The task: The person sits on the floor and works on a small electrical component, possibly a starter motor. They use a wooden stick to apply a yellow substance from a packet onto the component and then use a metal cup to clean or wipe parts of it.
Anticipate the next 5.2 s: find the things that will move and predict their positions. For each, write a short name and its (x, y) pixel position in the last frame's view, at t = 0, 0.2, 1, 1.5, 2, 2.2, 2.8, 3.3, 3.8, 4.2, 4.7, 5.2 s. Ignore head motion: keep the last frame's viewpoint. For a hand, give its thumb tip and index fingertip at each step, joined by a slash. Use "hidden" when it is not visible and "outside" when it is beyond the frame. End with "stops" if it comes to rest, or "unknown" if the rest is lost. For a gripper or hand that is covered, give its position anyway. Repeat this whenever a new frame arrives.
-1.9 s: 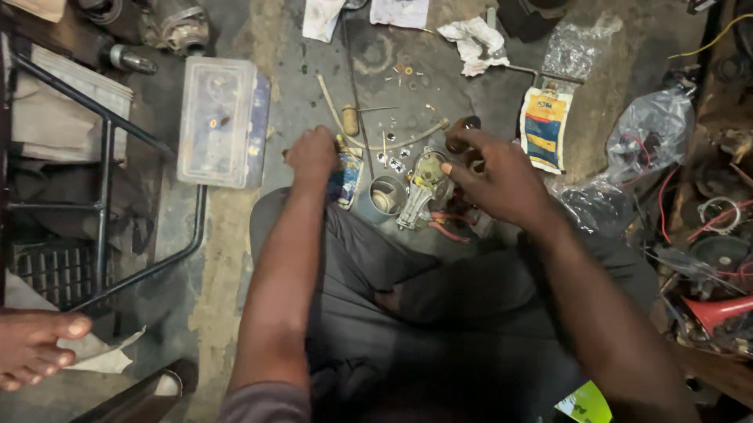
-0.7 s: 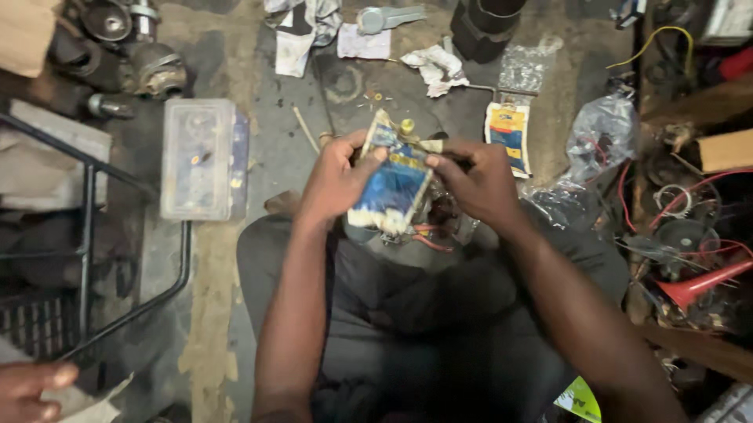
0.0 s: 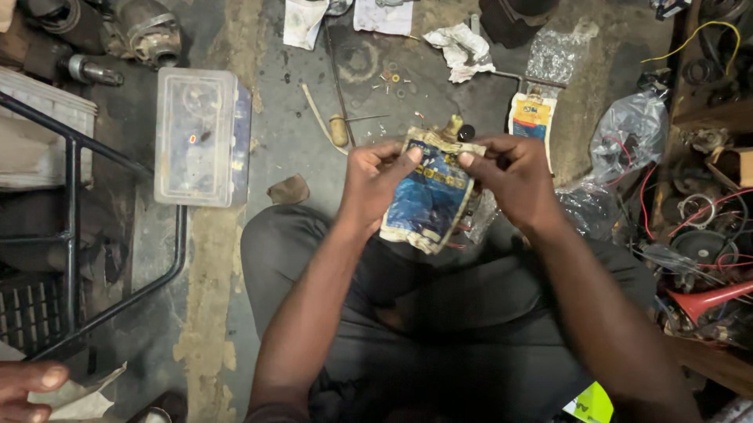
blue grease pouch with spout: (431, 192) (446, 196) (442, 201) (418, 214) (416, 212) (440, 176) (450, 176) (449, 173) (439, 163) (443, 188) (443, 174) (448, 174)
left hand: (419, 155)/(425, 156) (430, 167)/(437, 149) (428, 169)/(428, 134) (409, 161)/(417, 144) (417, 168)/(428, 168) (429, 189)/(433, 176) (434, 208)/(435, 194) (432, 202)/(433, 192) (437, 209)/(437, 196) (438, 207)/(437, 199) (441, 205)/(441, 191) (442, 205)/(441, 194)
right hand: (463, 160)/(461, 155) (467, 162)/(465, 163) (463, 169)/(452, 161) (445, 178)/(443, 163) (461, 174)/(456, 157) (484, 154)/(492, 137) (462, 173)/(469, 165) (450, 199)/(460, 177) (450, 209)/(447, 192) (450, 206)/(442, 184) (446, 196)/(445, 183) (450, 195)/(449, 182)

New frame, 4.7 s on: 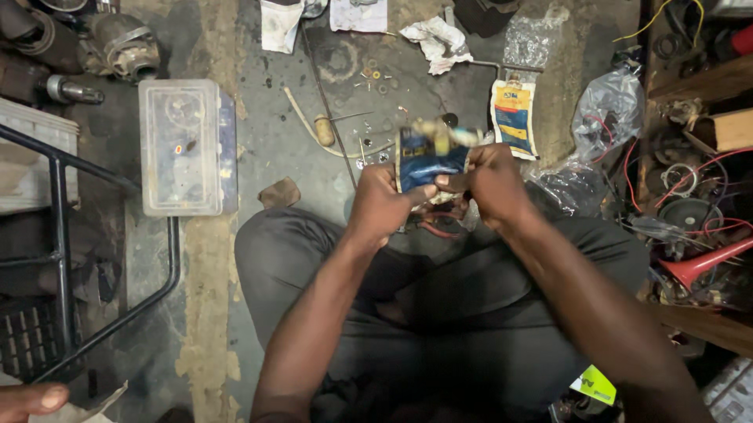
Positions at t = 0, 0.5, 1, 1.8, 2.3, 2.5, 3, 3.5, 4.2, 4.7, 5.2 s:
blue grease pouch with spout: (433, 159) (438, 158) (435, 158) (429, 180) (432, 183) (435, 188) (433, 199) (435, 202) (437, 211) (436, 198) (434, 207)
right hand: (438, 181)/(435, 169) (442, 180)/(440, 168) (443, 183)/(438, 158) (436, 186)/(448, 182) (437, 183)/(438, 173) (444, 181)/(448, 165) (447, 182)/(445, 157) (444, 184)/(446, 168) (446, 184)/(452, 165) (449, 184)/(449, 145) (445, 194)/(446, 156)

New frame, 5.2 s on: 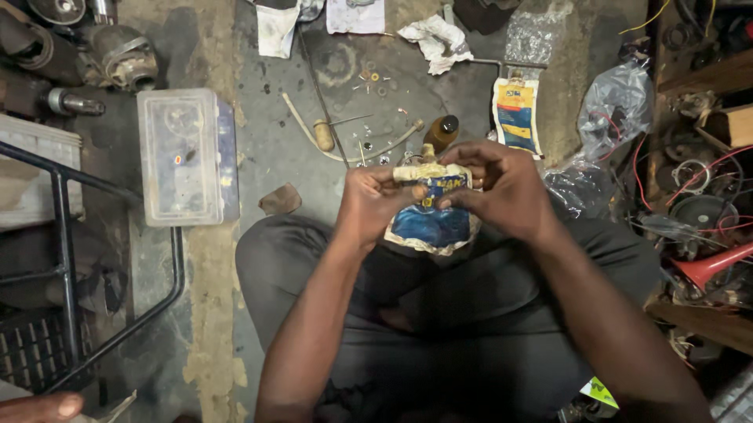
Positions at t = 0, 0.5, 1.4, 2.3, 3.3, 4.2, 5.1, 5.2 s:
blue grease pouch with spout: (432, 211) (434, 215) (433, 223) (221, 151) (288, 155) (324, 175) (350, 182) (351, 182)
thin wooden stick: (361, 154) (361, 154) (361, 154) (361, 154) (362, 117) (323, 138) (339, 146) (337, 148)
left hand: (423, 192)/(426, 175) (419, 184)/(413, 152) (421, 190)/(417, 171) (180, 143)/(144, 129) (265, 136)/(233, 103) (306, 144)/(295, 116) (335, 149)/(324, 119) (336, 150)/(323, 122)
right hand: (442, 199)/(443, 160) (456, 178)/(456, 164) (442, 192)/(448, 174) (497, 119)/(513, 86) (353, 116)/(354, 110) (384, 170)/(354, 143) (386, 173)/(353, 148) (377, 172)/(353, 153)

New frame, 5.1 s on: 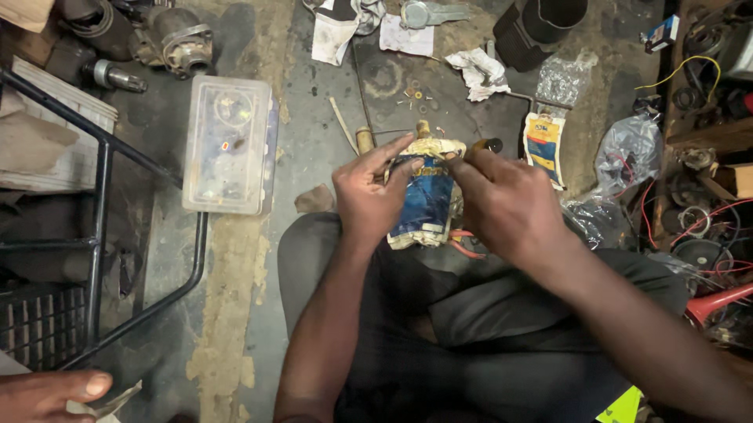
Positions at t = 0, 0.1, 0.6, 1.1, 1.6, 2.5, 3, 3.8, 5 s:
blue grease pouch with spout: (425, 194) (424, 194) (425, 206) (418, 187) (436, 180) (433, 189) (433, 185) (436, 182) (495, 224)
thin wooden stick: (435, 157) (435, 159) (440, 166) (467, 163) (485, 174) (443, 189) (442, 184) (472, 191) hidden
left hand: (414, 162)/(409, 133) (412, 163)/(405, 135) (415, 168)/(410, 141) (405, 161)/(400, 138) (410, 173)/(420, 165) (434, 175)/(418, 127) (439, 165)/(414, 124) (437, 166)/(418, 125) (462, 224)/(484, 218)
right hand: (472, 188)/(448, 161) (466, 186)/(449, 166) (465, 177)/(457, 165) (480, 174)/(478, 158) (533, 170)/(515, 165) (461, 207)/(460, 190) (463, 220)/(457, 198) (505, 217)/(495, 201) (567, 247)/(540, 233)

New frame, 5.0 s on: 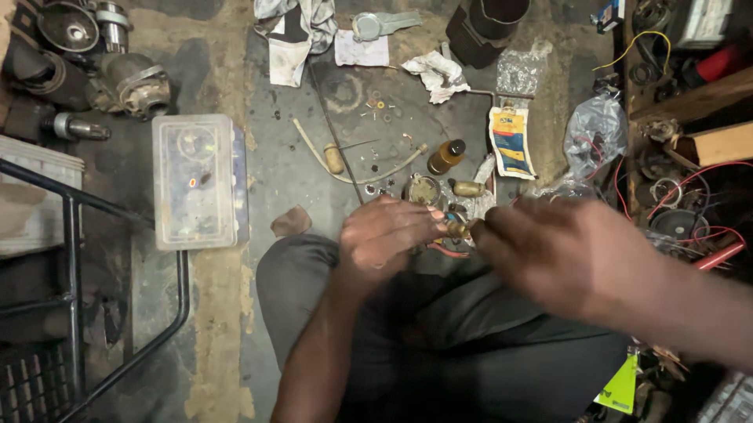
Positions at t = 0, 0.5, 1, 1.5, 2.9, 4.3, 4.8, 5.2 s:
blue grease pouch with spout: (447, 226) (453, 222) (441, 212) (445, 212) (428, 227) (412, 205) (412, 206) (413, 211)
thin wooden stick: hidden (480, 223) (505, 201) (478, 209) (459, 201) (438, 196) stops
left hand: (418, 229)/(435, 221) (432, 231)/(443, 220) (412, 222)/(427, 208) (418, 223)/(432, 212) (433, 203)/(417, 165) (429, 198)/(403, 160) (419, 192)/(400, 157) (413, 189)/(400, 160)
right hand: (520, 239)/(493, 229) (545, 239)/(498, 221) (538, 201)/(527, 200) (534, 216)/(502, 199) (484, 214)/(478, 197) (458, 216)/(454, 203) (444, 225)/(443, 212) (448, 222)/(450, 209)

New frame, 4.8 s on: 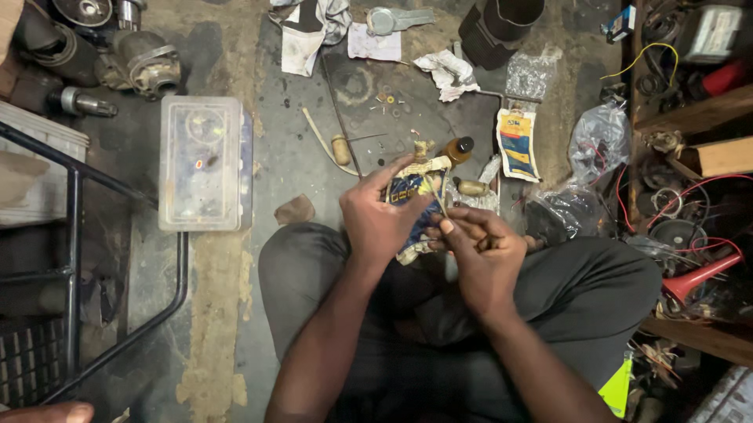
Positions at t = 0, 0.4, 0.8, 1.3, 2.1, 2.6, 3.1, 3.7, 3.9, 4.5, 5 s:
blue grease pouch with spout: (420, 202) (421, 208) (422, 208) (421, 208) (432, 215) (490, 255) (486, 244) (476, 233) (474, 233) (475, 229) (475, 220)
thin wooden stick: (439, 200) (443, 197) (435, 198) (438, 200) (498, 220) (546, 294) (515, 277) (513, 250) (511, 248) (505, 239) (501, 233)
left hand: (428, 189)/(410, 153) (422, 186)/(410, 156) (419, 179)/(407, 155) (428, 182)/(416, 157) (420, 188)/(420, 167) (468, 254)/(467, 255) (461, 251)/(470, 252) (449, 239)/(451, 239) (448, 236)/(450, 238) (448, 234)/(458, 234) (452, 238)/(465, 229)
right hand: (450, 224)/(450, 211) (455, 221)/(457, 207) (451, 226)/(457, 215) (455, 220)/(449, 208) (521, 245)/(521, 230) (607, 307)/(618, 304) (556, 315)/(540, 291) (542, 266)/(537, 254) (538, 264)/(540, 254) (537, 273)/(524, 258) (523, 241)/(507, 236)

